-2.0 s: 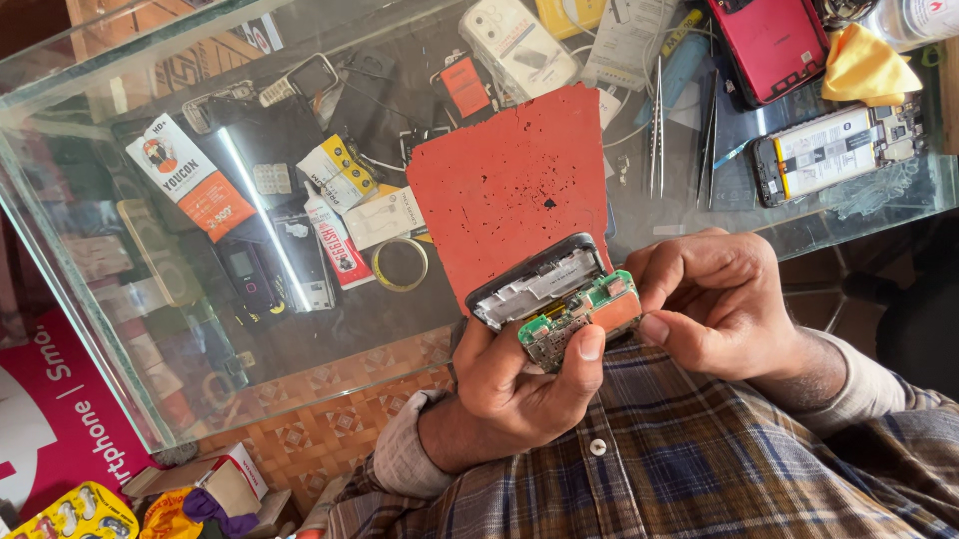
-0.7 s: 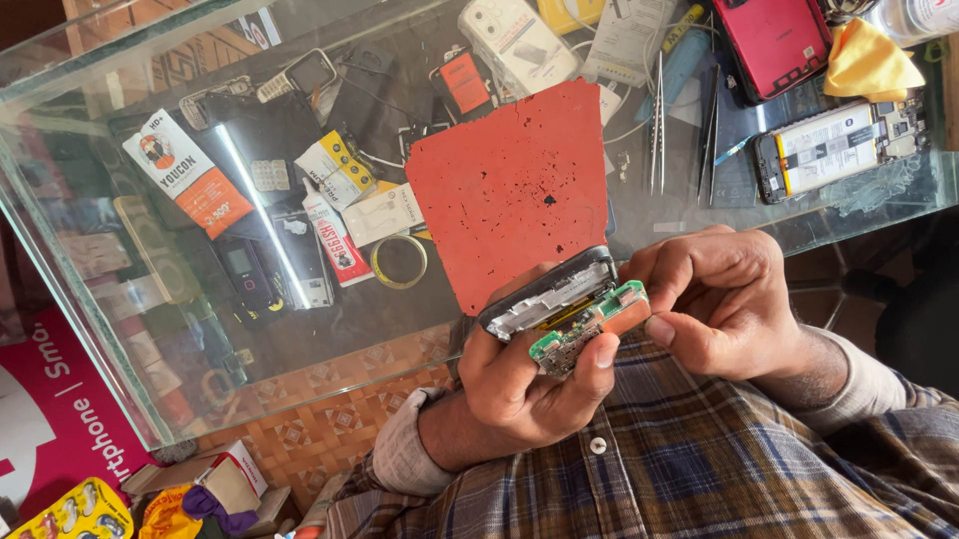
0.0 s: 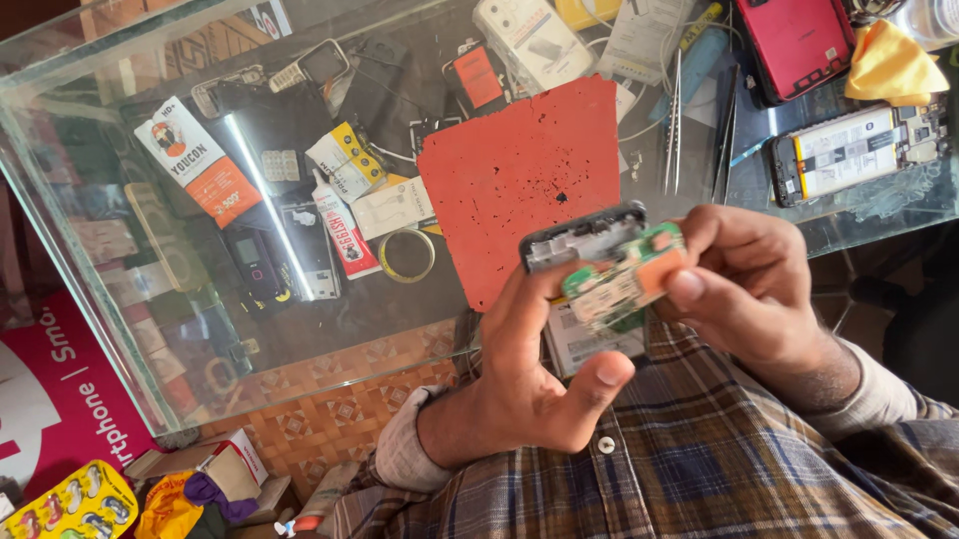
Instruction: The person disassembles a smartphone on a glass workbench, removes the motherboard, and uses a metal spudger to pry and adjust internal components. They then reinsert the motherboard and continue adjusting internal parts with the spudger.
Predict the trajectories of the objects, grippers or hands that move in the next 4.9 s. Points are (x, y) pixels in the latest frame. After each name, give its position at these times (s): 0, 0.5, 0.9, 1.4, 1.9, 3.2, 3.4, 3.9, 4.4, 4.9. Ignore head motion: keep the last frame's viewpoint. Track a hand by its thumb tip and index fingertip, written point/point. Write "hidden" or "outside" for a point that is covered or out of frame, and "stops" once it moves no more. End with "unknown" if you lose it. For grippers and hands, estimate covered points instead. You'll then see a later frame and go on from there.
opened Oppo smartphone body: (587, 292) (604, 307) (601, 296) (517, 219) (528, 214) (535, 231) stops
green phone motherboard: (626, 275) (668, 248) (667, 233) (601, 188) (591, 246) stops
silver metal tweezers (prying tool): (673, 123) (673, 123) (673, 123) (673, 123) (673, 123) (618, 213) (625, 207) stops
left hand: (622, 361)/(587, 273) (602, 346)/(523, 248) (601, 337)/(522, 242) (502, 233)/(476, 147) (547, 237)/(506, 165) (550, 259)/(546, 210) (552, 259)/(543, 216) stops
right hand: (679, 277)/(680, 284) (744, 255)/(736, 271) (743, 239)/(731, 258) (633, 203)/(632, 219) (669, 157)/(703, 153) (583, 203)/(587, 198) stops

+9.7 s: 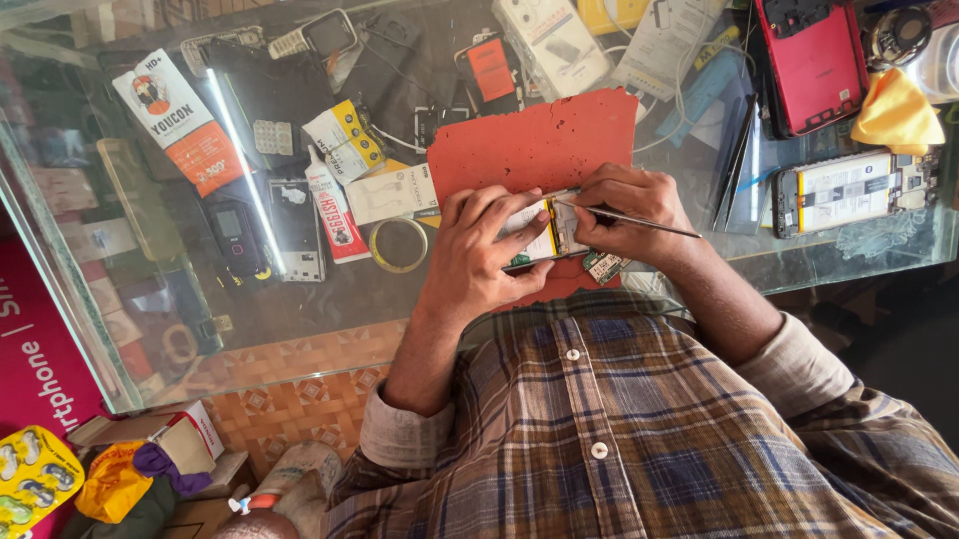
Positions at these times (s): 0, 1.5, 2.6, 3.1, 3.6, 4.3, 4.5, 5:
opened Oppo smartphone body: (535, 232) (533, 232) (534, 232) (537, 230) (540, 226) (552, 220) (553, 216) (580, 193)
silver metal tweezers (prying tool): (629, 219) (627, 221) (627, 219) (631, 217) (635, 212) (650, 200) (665, 190) (703, 143)
left hand: (546, 263)/(543, 221) (545, 264)/(541, 223) (545, 263)/(542, 220) (547, 262)/(544, 219) (551, 258)/(548, 215) (562, 258)/(552, 201) (559, 259)/(549, 194) (586, 240)/(579, 165)
right hand: (577, 210)/(581, 202) (576, 212)/(580, 206) (579, 210)/(581, 203) (584, 207)/(586, 199) (586, 201)/(590, 194) (598, 189)/(604, 183) (609, 179)/(613, 173) (645, 139)/(663, 135)

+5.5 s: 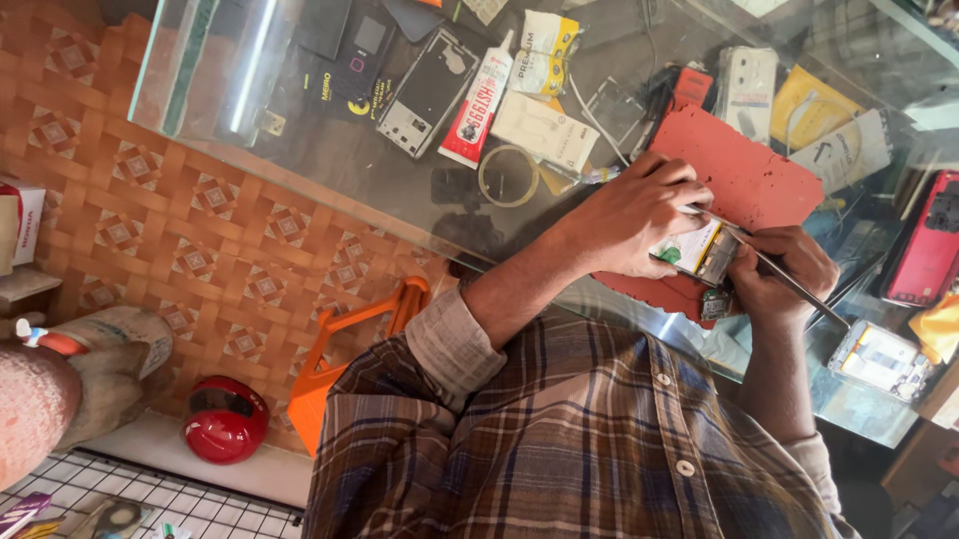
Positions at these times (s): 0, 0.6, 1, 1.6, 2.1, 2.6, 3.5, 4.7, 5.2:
opened Oppo smartphone body: (689, 244) (681, 247) (679, 246) (665, 247) (655, 245) (641, 244) stops
silver metal tweezers (prying tool): (785, 275) (773, 286) (770, 287) (753, 289) (739, 296) (715, 289) stops
left hand: (664, 273)/(700, 224) (655, 277)/(689, 231) (654, 277)/(684, 231) (644, 277)/(675, 228) (629, 273)/(663, 227) (618, 271)/(652, 222) stops
right hand: (737, 238)/(752, 245) (729, 249)/(737, 250) (726, 250)/(734, 249) (712, 254)/(720, 249) (695, 252)/(705, 250) (675, 250)/(686, 250) stops

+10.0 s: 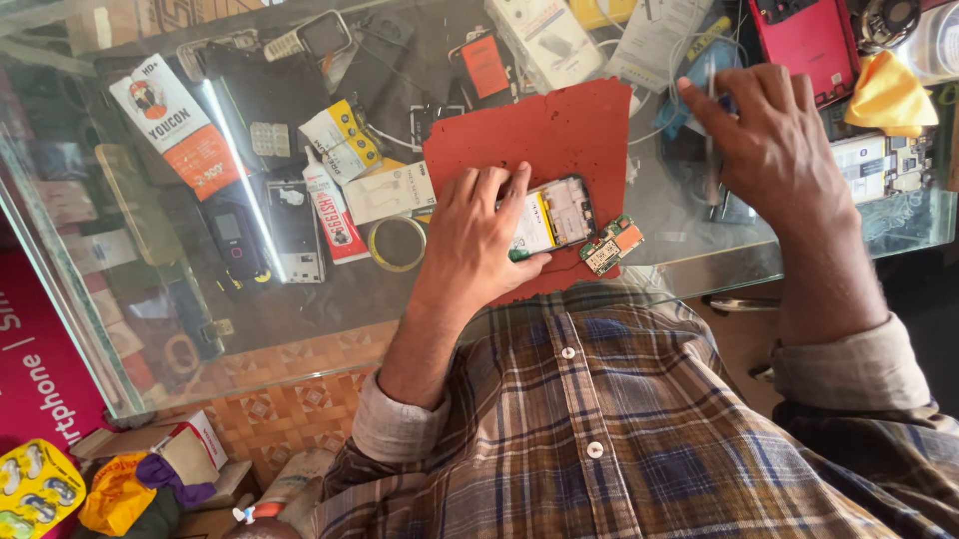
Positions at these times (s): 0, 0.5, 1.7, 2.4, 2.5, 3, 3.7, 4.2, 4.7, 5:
opened Oppo smartphone body: (533, 222) (496, 216) (555, 240) (561, 256) (566, 259) (579, 270) (587, 279) (590, 281) (603, 288) (608, 293)
green phone motherboard: (611, 246) (618, 254) (588, 223) (610, 172) (605, 181) (590, 201) (588, 223) (593, 230) (603, 250) (610, 263)
silver metal tweezers (prying tool): (712, 142) (678, 130) stops
left hand: (543, 259)/(523, 167) (524, 237)/(477, 192) (548, 250)/(529, 197) (556, 256)/(540, 202) (562, 260)/(542, 203) (571, 270)/(557, 212) (581, 283)/(570, 219) (582, 288)/(569, 222) (579, 286)/(586, 241) (582, 297)/(593, 253)
right hand: (726, 125)/(686, 90) (625, 261)/(637, 223) (571, 262)/(570, 242) (646, 188)/(665, 169) (643, 191)/(656, 160) (631, 211)/(638, 188) (634, 212)/(630, 198) (632, 216)/(629, 202) (633, 246)/(642, 216) (637, 257)/(656, 223)

